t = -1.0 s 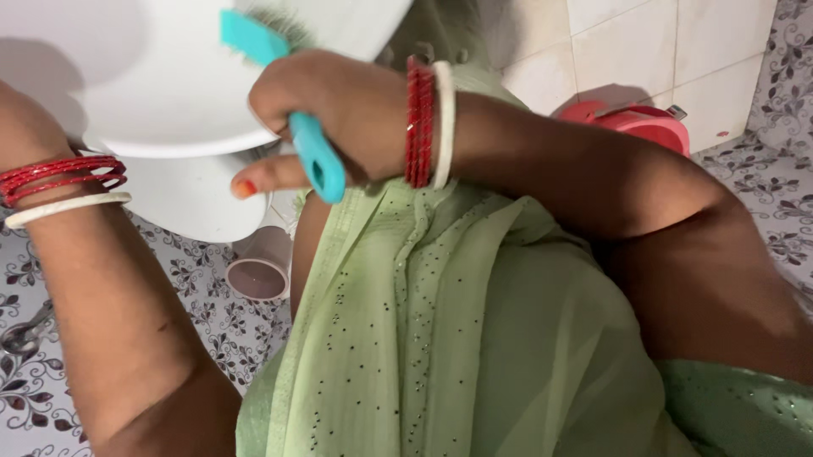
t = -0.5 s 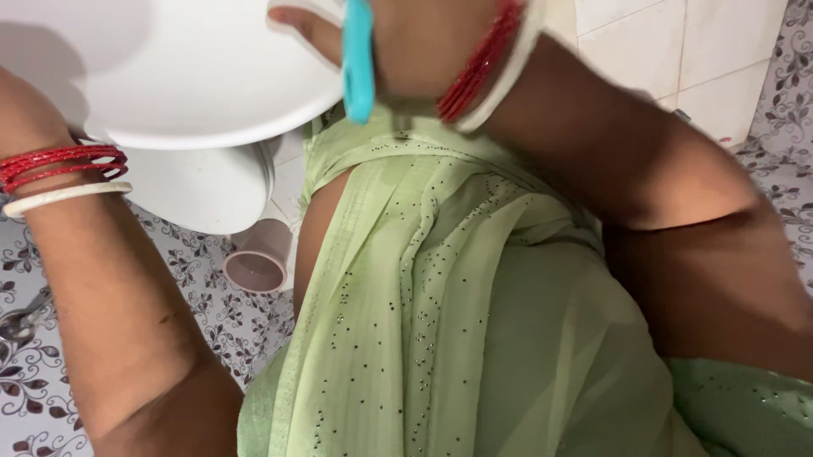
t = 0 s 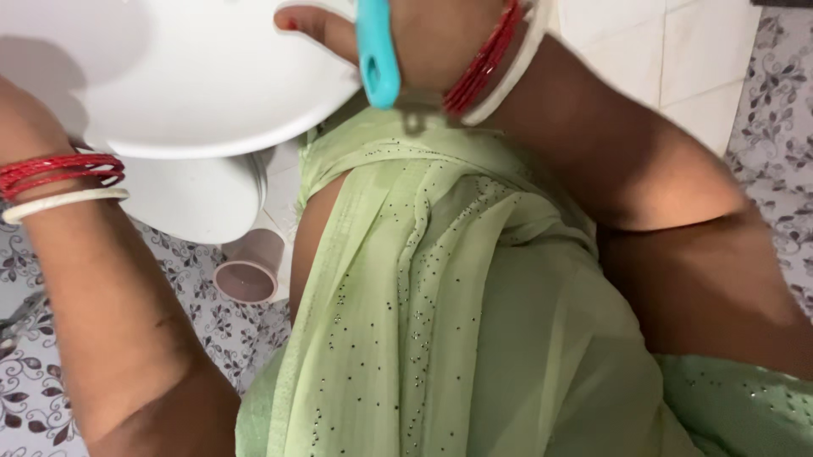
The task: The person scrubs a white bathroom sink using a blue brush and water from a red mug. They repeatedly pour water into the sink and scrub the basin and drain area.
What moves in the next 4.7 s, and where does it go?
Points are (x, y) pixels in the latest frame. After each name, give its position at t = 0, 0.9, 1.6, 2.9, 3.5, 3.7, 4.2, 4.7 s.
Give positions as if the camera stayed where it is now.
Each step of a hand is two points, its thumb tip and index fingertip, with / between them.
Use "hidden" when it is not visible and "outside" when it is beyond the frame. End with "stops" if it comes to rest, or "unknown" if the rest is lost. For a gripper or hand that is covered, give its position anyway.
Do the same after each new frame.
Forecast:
blue scrub brush: (375, 38) (231, 82) (200, 51) (295, 38) (321, 51) (327, 60) (339, 72) (319, 67)
left hand: (6, 54)/(18, 55) (33, 49)/outside (13, 64)/outside (355, 120)/(358, 111) (418, 107)/(414, 102) (418, 104)/(414, 101) (429, 71)/(422, 71) (406, 115)/(399, 111)
right hand: (289, 52)/(353, 37) (237, 79)/(224, 77) (199, 24)/(193, 42) (308, 67)/(305, 37) (335, 73)/(339, 56) (342, 83)/(348, 64) (354, 98)/(357, 78) (335, 90)/(338, 71)

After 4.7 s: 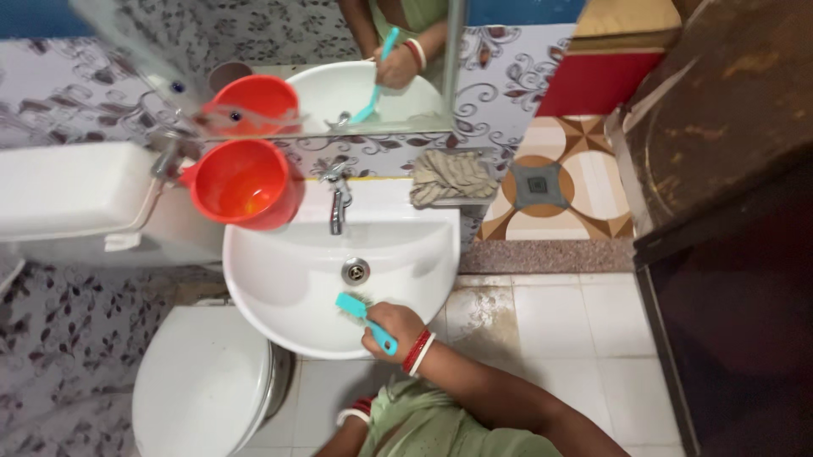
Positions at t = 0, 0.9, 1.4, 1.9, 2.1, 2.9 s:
blue scrub brush: (367, 321) (355, 314) (308, 283) (370, 305) (404, 256) (401, 301)
left hand: (398, 378)/(394, 376) (257, 271)/(236, 266) (242, 274)/(227, 264) stops
right hand: (369, 333)/(374, 326) (353, 325)/(361, 317) (307, 294)/(310, 288) (365, 316)/(374, 304) (401, 272)/(407, 256) (399, 309)/(405, 307)

